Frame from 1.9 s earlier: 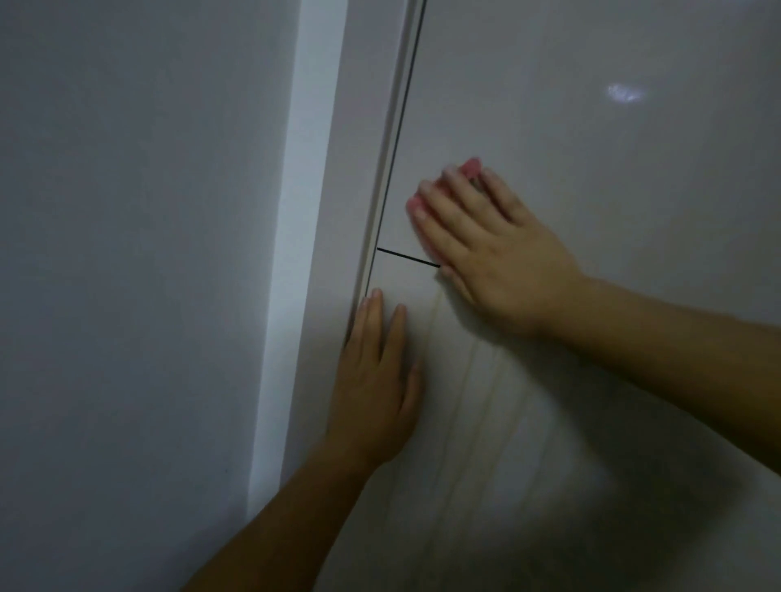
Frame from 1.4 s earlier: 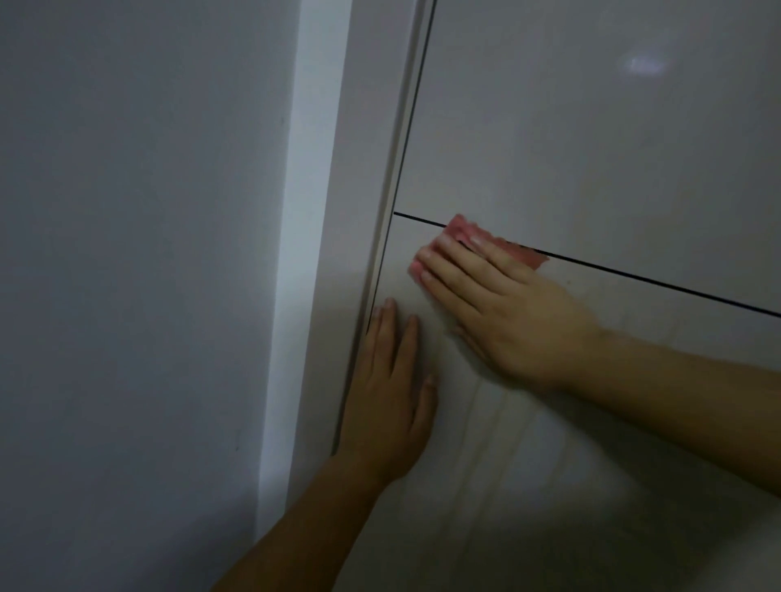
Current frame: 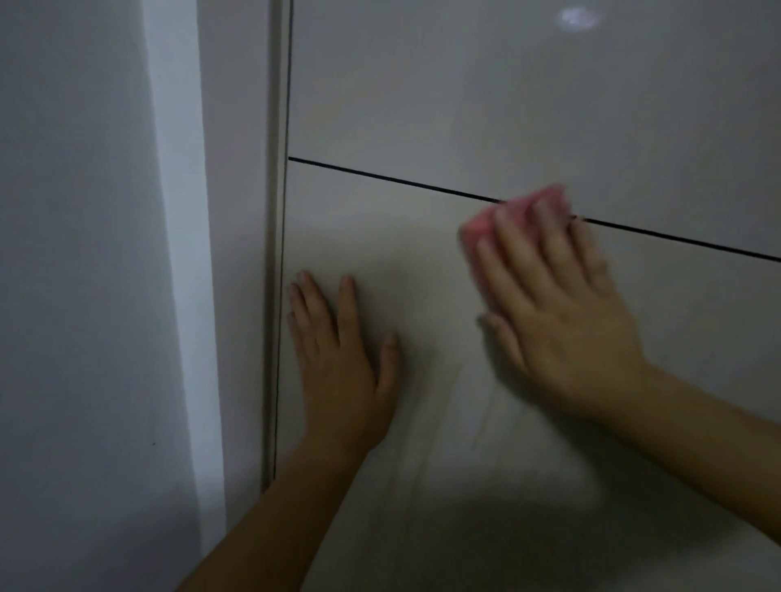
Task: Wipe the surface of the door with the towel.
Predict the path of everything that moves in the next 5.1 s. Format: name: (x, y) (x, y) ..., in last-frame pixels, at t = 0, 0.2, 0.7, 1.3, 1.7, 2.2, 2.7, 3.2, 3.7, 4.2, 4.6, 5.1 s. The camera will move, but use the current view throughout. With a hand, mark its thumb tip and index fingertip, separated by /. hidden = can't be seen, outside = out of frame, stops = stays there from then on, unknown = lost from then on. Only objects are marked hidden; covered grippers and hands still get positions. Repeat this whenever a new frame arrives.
pink and green towel: (519, 232) (524, 285) (711, 254) (733, 374) outside outside outside outside outside (484, 391) (352, 342) (351, 344)
left hand: (392, 333)/(344, 272) (448, 342)/(422, 275) (544, 374)/(538, 296) (682, 410)/(703, 328) outside outside outside (775, 549)/outside (597, 513)/(591, 430) (421, 451)/(382, 400) (342, 438)/(320, 395) (380, 370)/(320, 336)
right hand: (491, 299)/(493, 225) (528, 338)/(511, 279) (665, 315)/(689, 237) (722, 429)/(713, 376) outside outside outside outside (721, 503)/(773, 449) (469, 441)/(454, 386) (355, 390)/(320, 345) (435, 391)/(409, 340)

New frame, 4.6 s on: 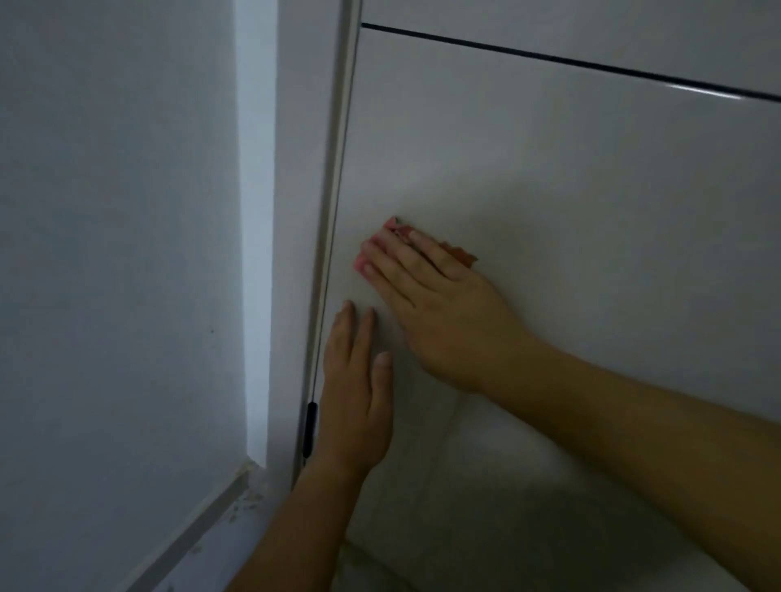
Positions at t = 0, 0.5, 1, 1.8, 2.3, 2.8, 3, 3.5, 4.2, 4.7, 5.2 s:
pink and green towel: (408, 251) (406, 253) (395, 337) (400, 332) (380, 424) (365, 489) (338, 492) (320, 494) (318, 490) (381, 430) (469, 381)
left hand: (383, 348)/(367, 308) (432, 283)/(375, 241) (403, 330)/(356, 299) (411, 347)/(370, 309) (392, 424)/(351, 403) (381, 488)/(345, 473) (349, 490)/(321, 484) (329, 501)/(311, 496) (321, 486)/(303, 490) (402, 441)/(357, 413) (493, 412)/(461, 363)
right hand: (403, 304)/(373, 249) (491, 311)/(470, 253) (485, 323)/(468, 254) (467, 335)/(459, 265) (461, 393)/(429, 350) (450, 459)/(420, 416) (445, 484)/(420, 440) (444, 483)/(419, 439) (443, 486)/(419, 442) (501, 486)/(468, 433) (578, 463)/(547, 407)

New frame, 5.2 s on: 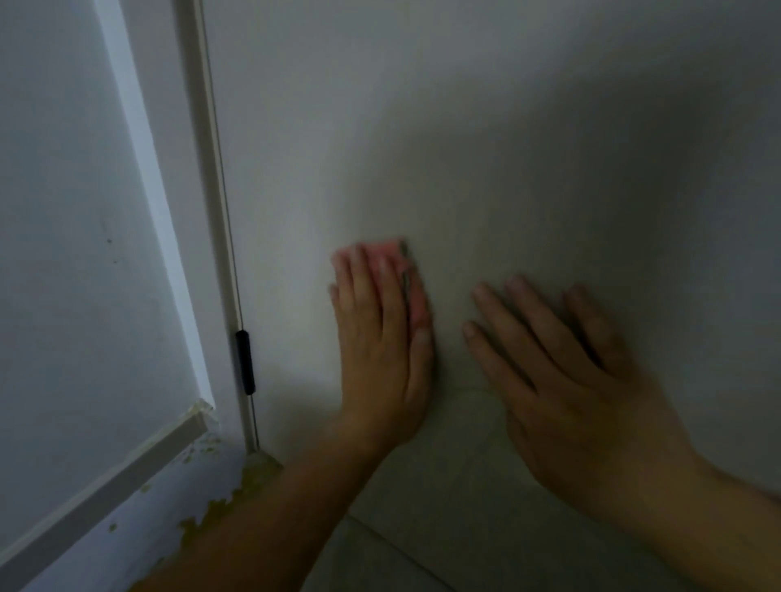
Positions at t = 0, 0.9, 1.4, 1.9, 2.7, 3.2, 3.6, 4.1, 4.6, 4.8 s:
pink and green towel: (388, 281) (373, 449) (356, 500) (478, 220) (493, 349) (473, 461) (419, 514) (399, 534) (526, 384) (629, 339)
left hand: (419, 321)/(377, 258) (397, 461)/(354, 432) (366, 482)/(342, 486) (517, 274)/(480, 189) (490, 393)/(523, 339) (505, 490)/(479, 437) (436, 509)/(400, 495) (406, 509)/(400, 504) (583, 428)/(523, 351) (695, 411)/(665, 307)
right hand: (522, 379)/(482, 308) (479, 474)/(445, 415) (476, 481)/(442, 428) (601, 458)/(555, 373) (624, 504)/(606, 427) (563, 497)/(539, 436) (526, 519)/(501, 462) (525, 522)/(493, 469) (658, 486)/(645, 414) (701, 492)/(711, 418)

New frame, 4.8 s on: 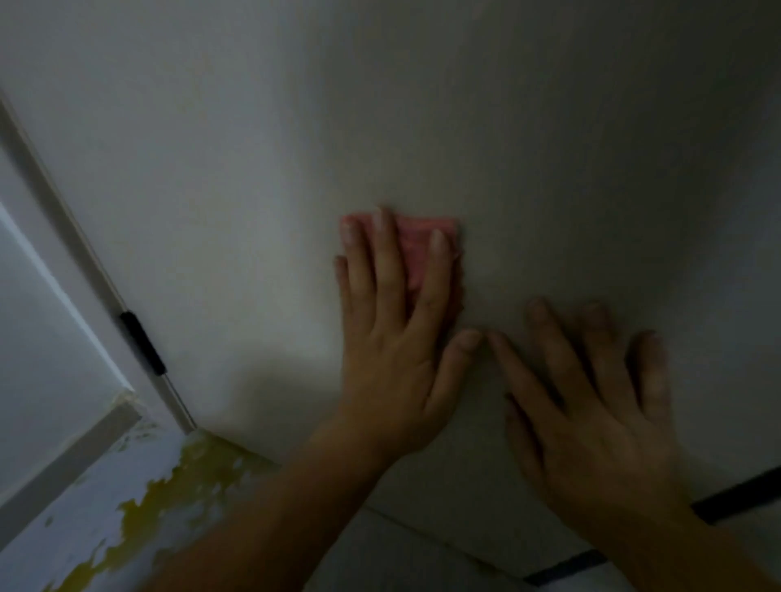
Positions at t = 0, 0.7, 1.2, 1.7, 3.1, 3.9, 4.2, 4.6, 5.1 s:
pink and green towel: (409, 259) (495, 300) (585, 309) outside outside outside outside outside outside
left hand: (468, 315)/(436, 224) (394, 312)/(431, 230) (386, 307)/(436, 215) (491, 321)/(591, 171) (679, 449)/outside (594, 514)/(671, 462) (572, 513)/(648, 472) (571, 510)/(644, 471) (585, 530)/(652, 473)
right hand: (515, 389)/(504, 321) (411, 353)/(454, 292) (483, 327)/(594, 294) (719, 306)/outside outside (772, 533)/outside (647, 563)/outside (617, 575)/(613, 586) (623, 585)/(607, 572)

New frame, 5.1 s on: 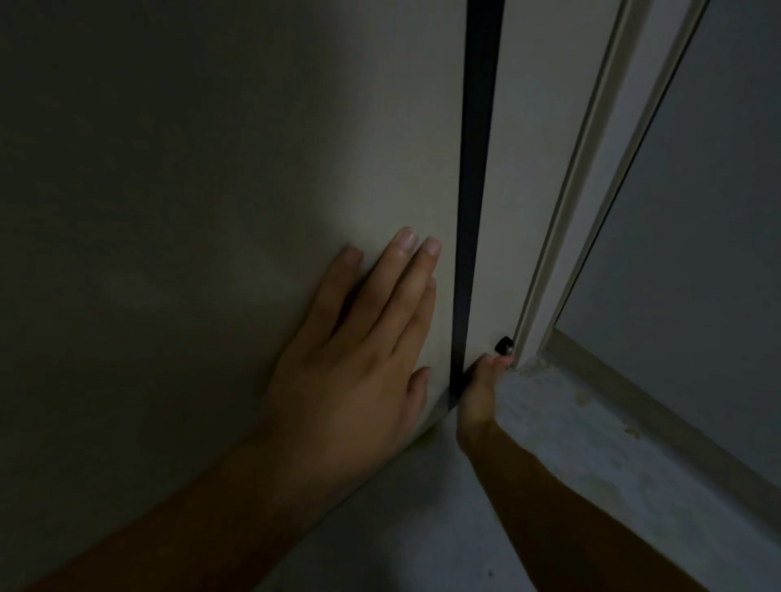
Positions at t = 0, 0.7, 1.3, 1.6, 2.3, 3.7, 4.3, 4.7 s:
pink and green towel: (498, 364) (461, 272) (364, 127) hidden outside (424, 424) (396, 385) (347, 398)
left hand: (420, 354)/(413, 260) (327, 373)/(334, 261) (55, 340)/outside outside outside (298, 452)/(317, 364) (214, 498)/(218, 389) (141, 541)/(132, 424)
right hand: (484, 345)/(474, 346) (403, 313)/(466, 264) (291, 246)/(350, 106) unknown

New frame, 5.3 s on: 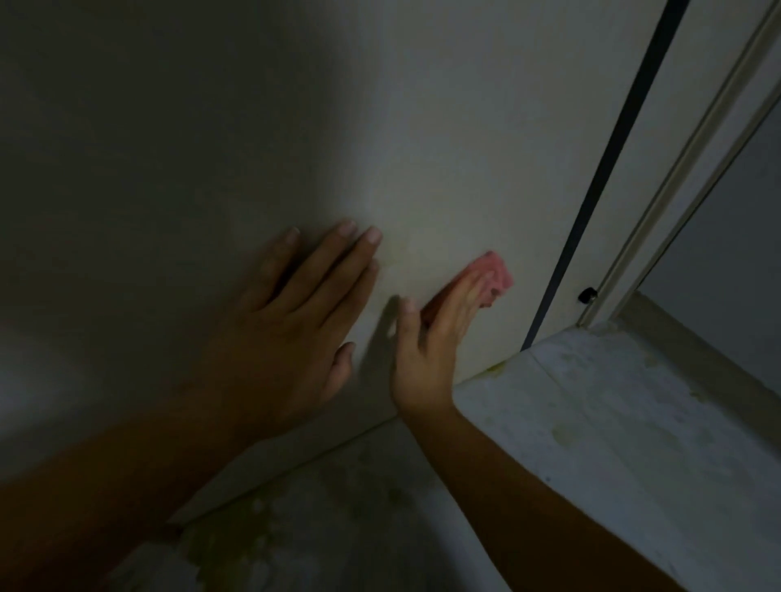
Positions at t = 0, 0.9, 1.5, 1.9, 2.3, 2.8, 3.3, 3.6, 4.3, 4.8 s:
pink and green towel: (473, 286) (464, 372) (421, 308) (381, 307) (396, 346) (422, 391) (432, 376) (384, 290) (451, 318) (640, 292)
left hand: (342, 332)/(362, 248) (349, 361)/(370, 277) (263, 358)/(264, 268) (258, 376)/(266, 282) (280, 375)/(292, 293) (305, 372)/(323, 298) (298, 378)/(319, 300) (271, 376)/(275, 296) (321, 398)/(333, 340) (334, 175)/(338, 162)
right hand: (408, 299)/(478, 273) (441, 359)/(492, 356) (335, 345)/(414, 297) (317, 369)/(361, 303) (348, 381)/(385, 331) (389, 379)/(440, 371) (427, 348)/(454, 358) (334, 346)/(371, 284) (463, 282)/(476, 288) (682, 152)/(601, 255)

